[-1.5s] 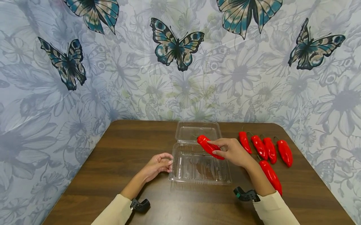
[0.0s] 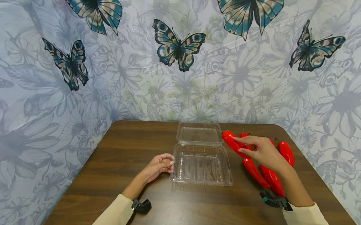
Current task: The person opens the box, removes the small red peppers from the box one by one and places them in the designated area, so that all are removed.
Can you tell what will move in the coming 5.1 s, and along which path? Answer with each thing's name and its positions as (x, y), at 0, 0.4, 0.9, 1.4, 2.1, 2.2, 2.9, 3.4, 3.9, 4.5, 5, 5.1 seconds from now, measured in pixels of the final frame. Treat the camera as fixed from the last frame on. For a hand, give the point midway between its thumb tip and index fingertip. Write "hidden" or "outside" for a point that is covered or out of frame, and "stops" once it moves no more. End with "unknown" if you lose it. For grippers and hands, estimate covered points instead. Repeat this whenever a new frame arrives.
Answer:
red pepper: (235, 144) (246, 146) (257, 149) (267, 154) (280, 163) (281, 165) (291, 177) (293, 181) (295, 185) (295, 188) stops
right hand: (238, 146) (248, 149) (261, 151) (273, 156) (285, 165) (287, 167) (296, 179) (299, 182) (301, 185) stops

